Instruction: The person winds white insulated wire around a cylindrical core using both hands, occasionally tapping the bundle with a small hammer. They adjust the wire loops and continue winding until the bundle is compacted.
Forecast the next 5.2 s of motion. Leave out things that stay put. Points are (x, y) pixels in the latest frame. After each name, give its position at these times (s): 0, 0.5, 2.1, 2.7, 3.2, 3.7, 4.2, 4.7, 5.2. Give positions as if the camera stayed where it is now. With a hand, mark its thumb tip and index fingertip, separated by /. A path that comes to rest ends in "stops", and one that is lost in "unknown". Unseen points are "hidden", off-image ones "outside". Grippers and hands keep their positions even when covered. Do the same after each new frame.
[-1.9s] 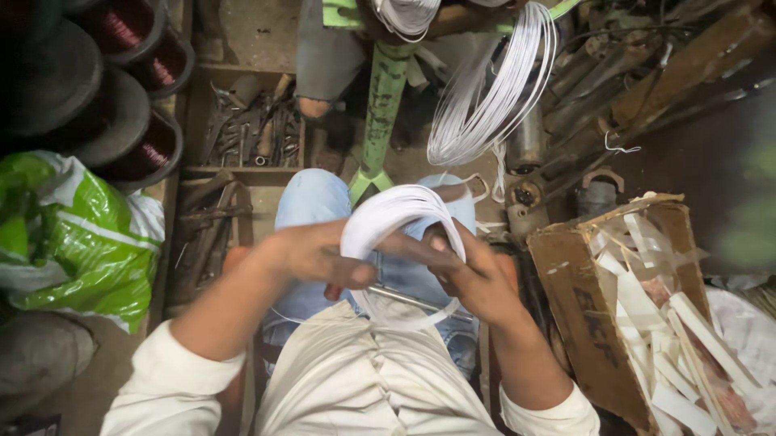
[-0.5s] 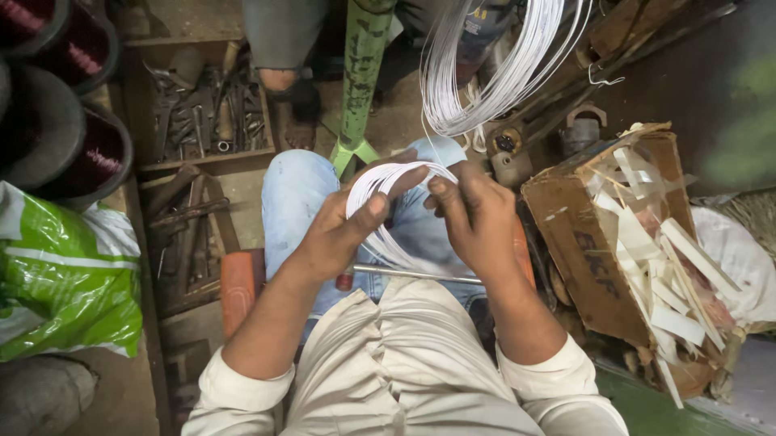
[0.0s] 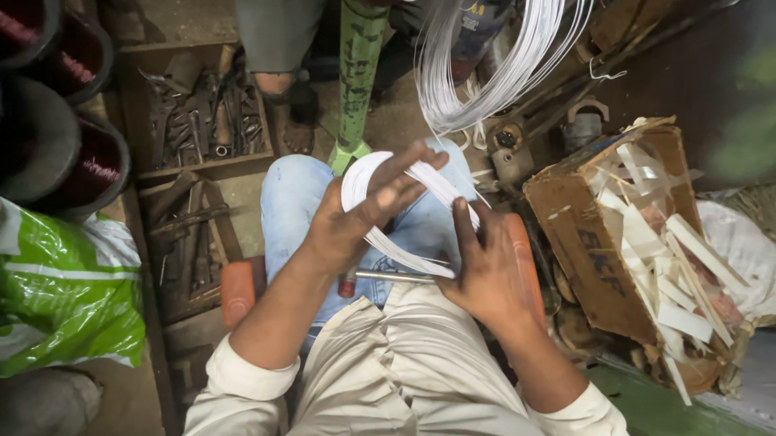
coil of white insulated wire: (406, 213) (401, 218) (410, 239) (413, 233) (388, 221) (385, 227) (390, 233) (386, 235) (382, 226)
left hand: (384, 200)/(407, 150) (347, 197)/(400, 139) (379, 238)/(430, 189) (384, 235)/(423, 184) (315, 189)/(365, 159) (341, 215)/(394, 158) (379, 250)/(407, 179) (369, 245)/(409, 178) (329, 245)/(371, 159)
right hand: (439, 279)/(464, 201) (426, 274)/(448, 198) outside unknown

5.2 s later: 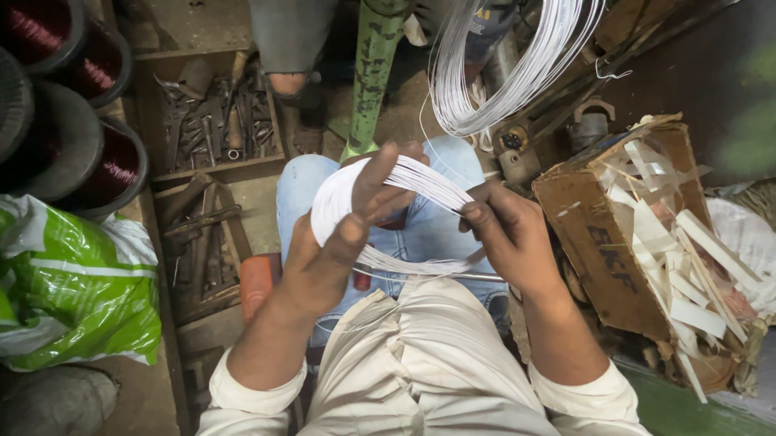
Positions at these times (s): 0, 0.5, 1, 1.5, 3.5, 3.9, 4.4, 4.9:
coil of white insulated wire: (395, 216) (395, 220) (392, 220) (398, 219) (408, 219) (442, 179) (489, 121) (499, 135)
left hand: (350, 225)/(387, 148) (358, 231)/(400, 159) (367, 227)/(401, 176) (375, 227)/(411, 180) (374, 224)/(421, 172) (417, 119)/(472, 87) (476, 12)/outside (501, 71)/(526, 34)
right hand: (465, 202)/(464, 213) (460, 210)/(456, 220) (456, 217)/(452, 224) (462, 208)/(453, 196) unknown

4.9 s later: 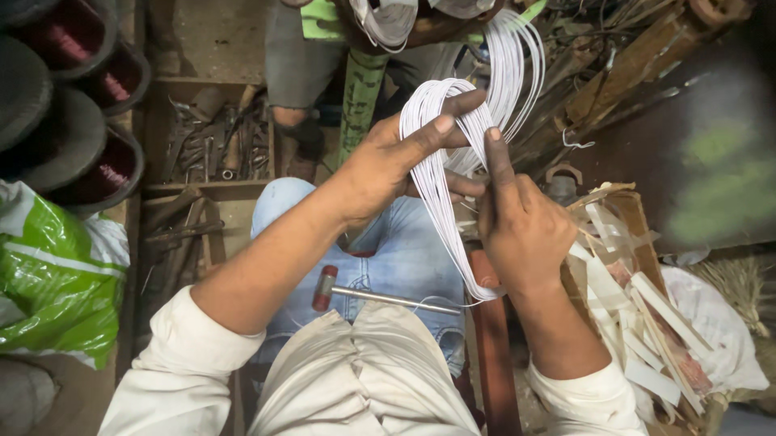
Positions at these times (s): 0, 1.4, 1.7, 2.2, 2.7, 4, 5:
coil of white insulated wire: (451, 176) (457, 182) (463, 196) (515, 186) (519, 206) stops
left hand: (444, 121)/(475, 98) (324, 189)/(345, 194) (323, 217)/(337, 218) (375, 218)/(375, 166) (376, 43)/outside (375, 37)/outside (375, 41)/(387, 17)
right hand: (493, 184)/(496, 130) (482, 187)/(495, 147) (485, 198)/(501, 162) (526, 190)/(557, 156) (529, 205)/(558, 173) stops

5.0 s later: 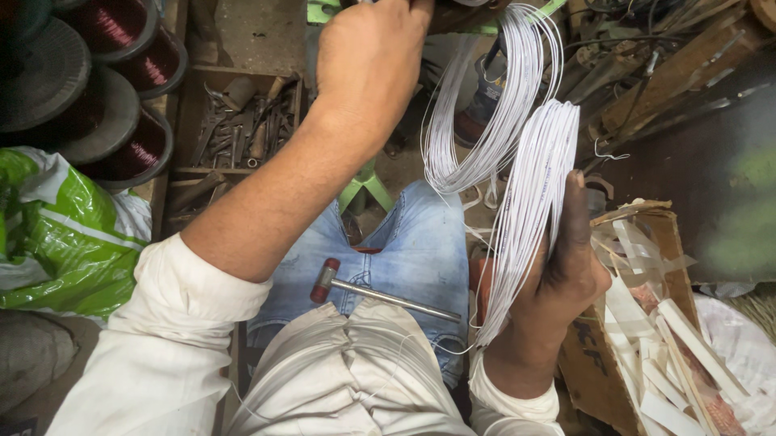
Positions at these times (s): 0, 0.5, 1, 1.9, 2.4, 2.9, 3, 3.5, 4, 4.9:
coil of white insulated wire: (529, 212) (527, 212) (524, 215) (522, 211) (523, 207) (522, 204) (523, 204) (523, 205) (521, 205) (422, 213)
left hand: (393, 33)/(406, 8) (391, 35)/(403, 17) (394, 34)/(407, 13) (398, 32)/(411, 11) (393, 31)/(408, 5) (390, 35)/(404, 11) (391, 35)/(405, 10) (392, 34)/(404, 9) (394, 35)/(407, 13) (389, 127)/(450, 117)
right hand: (537, 217)/(580, 181) (539, 216)/(577, 182) (539, 219)/(575, 184) (537, 215)/(571, 180) (537, 210)/(573, 174) (537, 212)/(571, 176) (538, 211)/(572, 176) (540, 212)/(574, 175) (540, 209)/(572, 174) (470, 210)/(471, 160)

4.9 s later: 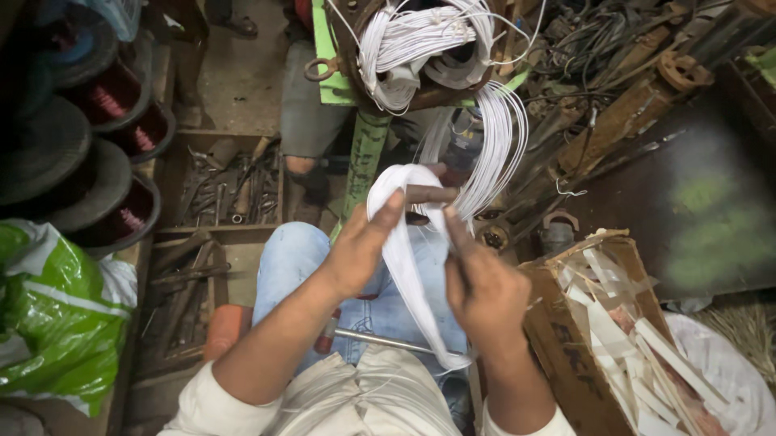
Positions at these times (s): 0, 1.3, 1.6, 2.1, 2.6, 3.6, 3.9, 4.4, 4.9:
coil of white insulated wire: (418, 257) (511, 258) (506, 259) (497, 261) (493, 261) (488, 257) (471, 226) (460, 187) (450, 168)
left hand: (389, 187)/(435, 174) (479, 114)/(468, 107) (481, 116)/(467, 110) (479, 115)/(468, 109) (481, 114)/(469, 104) (481, 118)/(471, 104) (440, 176)/(435, 137) (420, 202)/(451, 157) (447, 164)/(433, 126)
right hand: (457, 251)/(456, 208) (522, 264)/(551, 228) (518, 263)/(544, 226) (514, 263)/(539, 229) (511, 260)/(534, 228) (505, 255)/(526, 221) (509, 230)/(516, 181) (494, 183)/(490, 113) (481, 146)/(483, 81)

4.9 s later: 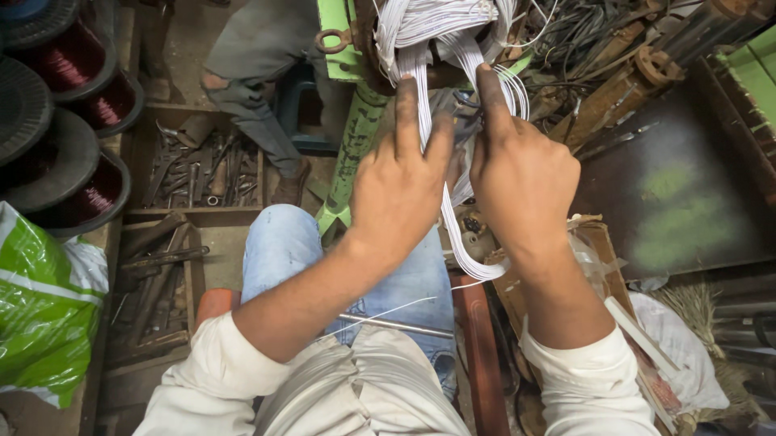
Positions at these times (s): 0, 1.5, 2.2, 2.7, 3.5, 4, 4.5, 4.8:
coil of white insulated wire: (451, 151) (471, 134) (449, 138) (459, 132) (461, 111) (468, 120) (467, 104) (462, 113)
left hand: (448, 148)/(437, 108) (434, 95)/(435, 73) (418, 97)/(418, 73) (436, 102)/(421, 92) (425, 94)/(425, 73) (440, 103)/(431, 92) (422, 104)/(425, 78) (420, 155)/(423, 80)
right hand: (482, 130)/(489, 64) (477, 75)/(486, 56) (471, 75)/(472, 59) (471, 96)/(477, 48) (488, 68)/(484, 48) (496, 81)/(485, 53) (486, 73)/(485, 44) (504, 113)/(480, 59)

